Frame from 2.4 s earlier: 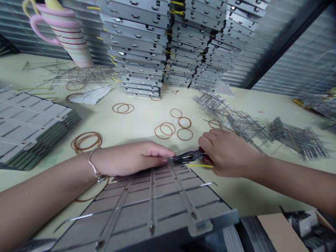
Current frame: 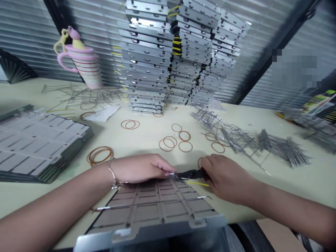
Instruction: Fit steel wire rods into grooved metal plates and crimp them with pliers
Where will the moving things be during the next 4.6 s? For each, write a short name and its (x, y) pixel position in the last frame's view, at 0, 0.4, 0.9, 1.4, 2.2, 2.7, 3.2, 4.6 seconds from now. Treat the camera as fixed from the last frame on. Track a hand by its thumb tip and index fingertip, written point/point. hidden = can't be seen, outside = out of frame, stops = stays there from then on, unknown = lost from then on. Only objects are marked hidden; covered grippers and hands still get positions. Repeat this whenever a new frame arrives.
grooved metal plate with wire grid: (153, 209) (133, 218) (121, 216) (115, 224) (127, 213) (154, 168) (150, 157) (129, 21)
red-handled needle-nose pliers: (195, 174) (204, 170) (188, 169) (186, 171) (197, 155) (193, 152) hidden (202, 150)
left hand: (173, 177)/(182, 183) (167, 188)/(181, 192) (161, 191)/(176, 203) (164, 194)/(152, 208) (162, 191)/(178, 194) (161, 150)/(165, 155) (154, 144)/(159, 146) (155, 143)/(158, 144)
right hand: (212, 174)/(207, 175) (215, 164)/(209, 161) (201, 164)/(187, 160) (202, 166)/(188, 161) (202, 152)/(201, 150) (196, 157)/(190, 139) unknown

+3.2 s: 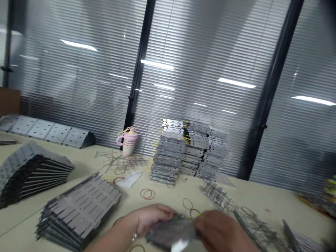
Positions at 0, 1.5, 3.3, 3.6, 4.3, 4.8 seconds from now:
grooved metal plate with wire grid: (172, 233) (171, 133) (176, 132) stops
grooved metal plate: (84, 205) (84, 205) hidden outside outside (204, 249)

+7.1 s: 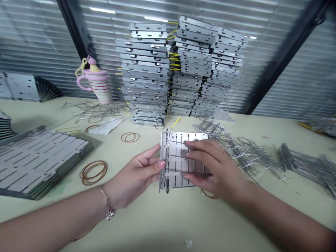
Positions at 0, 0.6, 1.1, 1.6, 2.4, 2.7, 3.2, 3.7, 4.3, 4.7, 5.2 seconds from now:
grooved metal plate: (184, 160) (185, 161) (182, 166) (181, 169) (171, 214) (165, 228) (160, 227) (153, 228) (151, 230) (151, 227) (154, 229)
red-handled needle-nose pliers: (245, 179) (245, 179) (245, 179) (245, 179) (245, 179) (245, 179) (199, 167) (192, 161) (184, 172) stops
steel wire rod grid: (185, 161) (184, 162) (181, 166) (181, 168) (169, 212) (162, 226) (157, 225) (152, 226) (153, 227) (152, 225) (154, 227)
left hand: (168, 163)/(170, 144) (169, 165)/(169, 141) (167, 162)/(169, 144) (167, 164)/(173, 149) (168, 175)/(177, 162) (171, 194)/(183, 193) (169, 182)/(177, 187) (163, 181)/(171, 181) (163, 182)/(170, 186) (162, 182)/(170, 188) (162, 183)/(168, 189)
right hand: (187, 175)/(187, 158) (186, 180)/(187, 168) (184, 179)/(183, 166) (184, 182)/(181, 167) (208, 159)/(199, 141) (185, 187)/(182, 183) (212, 182)/(219, 175) (211, 164)/(205, 163) (202, 169)/(190, 158) (201, 167)/(198, 166) (205, 169)/(199, 167)

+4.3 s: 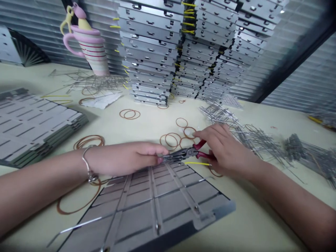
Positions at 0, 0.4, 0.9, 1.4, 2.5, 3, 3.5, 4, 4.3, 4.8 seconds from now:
grooved metal plate: (150, 206) (150, 203) (154, 205) (154, 206) (156, 208) (152, 207) (155, 208) (140, 212) (99, 230) (90, 233)
red-handled needle-nose pliers: (190, 152) (189, 153) (190, 154) (190, 155) (189, 155) (206, 140) (190, 157) (210, 140) (199, 165) (179, 185)
steel wire rod grid: (152, 204) (151, 201) (154, 203) (154, 204) (157, 206) (152, 205) (156, 206) (140, 211) (99, 228) (91, 231)
left hand: (165, 162)/(171, 166) (164, 162)/(171, 168) (163, 162)/(169, 169) (161, 160)/(170, 166) (160, 162)/(170, 168) (159, 163)/(169, 167) (159, 163)/(169, 169) (161, 171)/(172, 176) (149, 200)/(167, 211) (140, 204)/(159, 214)
right hand: (205, 152)/(195, 140) (204, 150)/(201, 148) (208, 152)/(202, 150) (207, 153)/(202, 151) (204, 152)/(201, 150) (220, 141)/(213, 141) (205, 154)/(203, 154) (219, 145)/(213, 142) (212, 151)/(202, 150) (202, 170)/(188, 166)

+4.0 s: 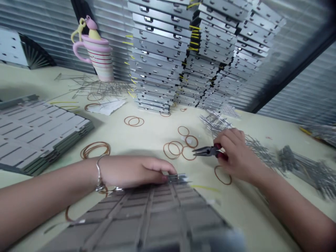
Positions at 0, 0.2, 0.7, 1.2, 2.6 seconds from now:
grooved metal plate: (147, 220) (104, 249) outside outside hidden
red-handled needle-nose pliers: (212, 150) (203, 175) (187, 193) (184, 192) hidden
steel wire rod grid: (147, 219) (111, 236) (102, 239) (98, 245) hidden
left hand: (167, 180)/(177, 185) (157, 209)/(173, 220) (149, 212)/(166, 223) (150, 208)/(160, 231) unknown
right hand: (220, 155)/(214, 152) (214, 162)/(205, 161) (206, 180)/(193, 176) (199, 174)/(188, 173) unknown

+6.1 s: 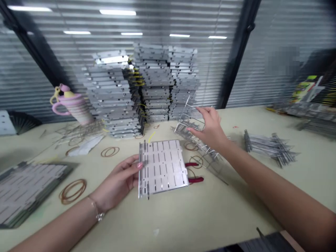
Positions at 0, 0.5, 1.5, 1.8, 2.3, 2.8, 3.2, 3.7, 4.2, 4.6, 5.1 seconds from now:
grooved metal plate: (163, 167) (173, 167) (178, 167) (179, 167) (178, 167) (177, 168) (177, 169) (178, 170) (174, 174) (157, 221) (155, 226)
red-handled needle-nose pliers: (189, 173) (189, 173) (189, 173) (189, 173) (189, 173) (189, 173) (189, 173) (189, 173) (189, 173) (189, 173) (172, 175)
steel wire rod grid: (191, 119) (161, 164) (163, 167) (163, 167) (163, 168) (162, 168) (162, 170) (163, 171) (160, 175) (142, 221) (138, 223)
left hand: (148, 167)/(150, 159) (147, 171)/(153, 160) (147, 173)/(153, 160) (147, 173)/(153, 160) (147, 172)/(152, 159) (147, 172)/(153, 159) (148, 172)/(153, 160) (147, 172)/(154, 161) (145, 167)/(144, 176) (148, 191)/(156, 192) (145, 189)/(156, 187)
right hand: (188, 129)/(195, 109) (164, 175)/(162, 150) (165, 177)/(164, 154) (166, 176)/(162, 156) (165, 177)/(165, 154) (164, 178)/(163, 155) (164, 181)/(160, 161) (164, 182)/(159, 161) (156, 192)/(154, 165) (173, 152)/(171, 151) (190, 182)/(184, 170)

